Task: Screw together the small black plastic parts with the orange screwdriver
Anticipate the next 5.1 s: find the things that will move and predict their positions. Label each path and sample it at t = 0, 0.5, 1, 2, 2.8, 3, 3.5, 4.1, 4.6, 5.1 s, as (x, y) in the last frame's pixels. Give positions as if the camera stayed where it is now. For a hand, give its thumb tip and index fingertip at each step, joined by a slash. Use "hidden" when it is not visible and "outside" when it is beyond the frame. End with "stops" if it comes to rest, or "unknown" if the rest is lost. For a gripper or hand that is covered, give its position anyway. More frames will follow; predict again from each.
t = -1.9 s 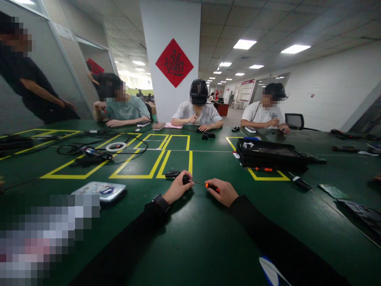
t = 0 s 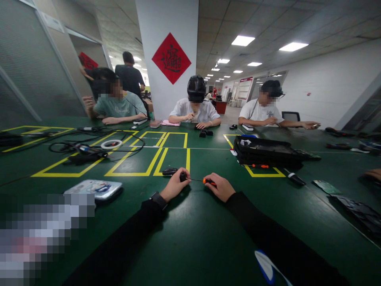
left hand: (190, 180)/(190, 176) (190, 179)/(190, 176) (185, 174)/(185, 173) (189, 180)/(190, 174) (191, 183)/(191, 177) (191, 182)/(191, 177) (193, 180)/(191, 178) stops

